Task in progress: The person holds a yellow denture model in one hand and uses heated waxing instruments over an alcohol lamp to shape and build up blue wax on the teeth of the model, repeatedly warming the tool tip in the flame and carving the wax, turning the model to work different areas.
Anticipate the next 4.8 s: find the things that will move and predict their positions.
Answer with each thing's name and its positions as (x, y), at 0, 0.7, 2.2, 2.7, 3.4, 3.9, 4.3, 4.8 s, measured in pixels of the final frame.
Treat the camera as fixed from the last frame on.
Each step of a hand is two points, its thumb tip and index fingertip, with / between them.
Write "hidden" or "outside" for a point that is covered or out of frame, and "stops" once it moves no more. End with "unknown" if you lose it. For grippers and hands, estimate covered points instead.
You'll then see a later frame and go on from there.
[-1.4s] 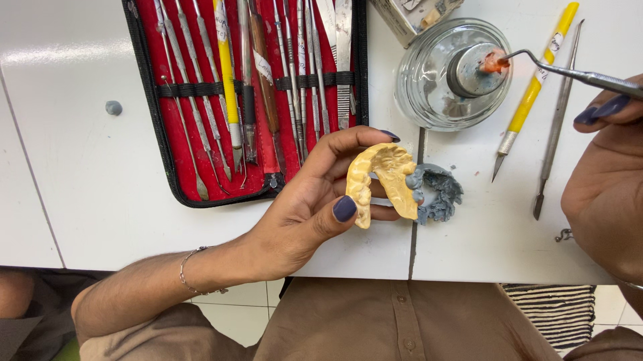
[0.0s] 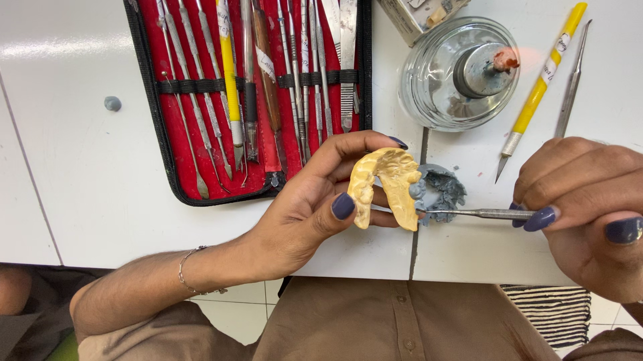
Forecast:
metal waxing instrument with curved tip: (492, 214) (493, 211) (495, 207) (495, 209) (493, 215) (499, 216) (598, 100) (587, 95)
left hand: (343, 200)/(391, 143) (348, 198)/(392, 144) (348, 199)/(392, 143) (347, 199)/(391, 143) (348, 194)/(392, 142) (337, 185)/(385, 136) (349, 167)/(384, 128) (375, 212)/(391, 130)
right hand: (609, 219)/(547, 213) (607, 219)/(544, 208) (614, 212)/(551, 207) (611, 212)/(550, 207) (610, 223)/(549, 217) (616, 219)/(553, 216) (633, 171)/(584, 173) (633, 151)/(586, 166)

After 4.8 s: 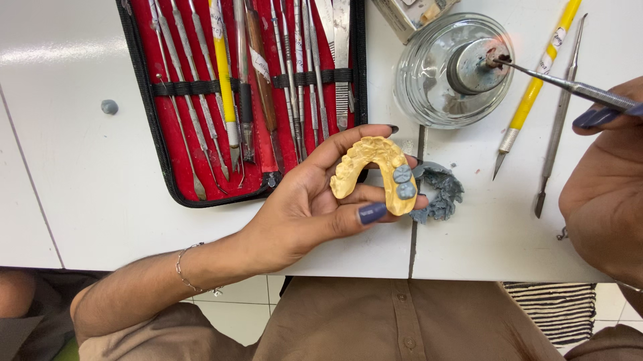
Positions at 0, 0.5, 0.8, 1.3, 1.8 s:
metal waxing instrument with curved tip: (583, 89) (550, 158) (552, 187) (542, 170) (544, 156)
left hand: (369, 210)/(384, 127) (381, 238)/(393, 143) (376, 243)/(388, 153) (381, 237)/(393, 144) (383, 240)/(395, 148)
right hand: (629, 145)/(583, 160) (556, 135)/(535, 162) (526, 167)/(525, 177) (514, 147)/(508, 164) (519, 134)/(507, 150)

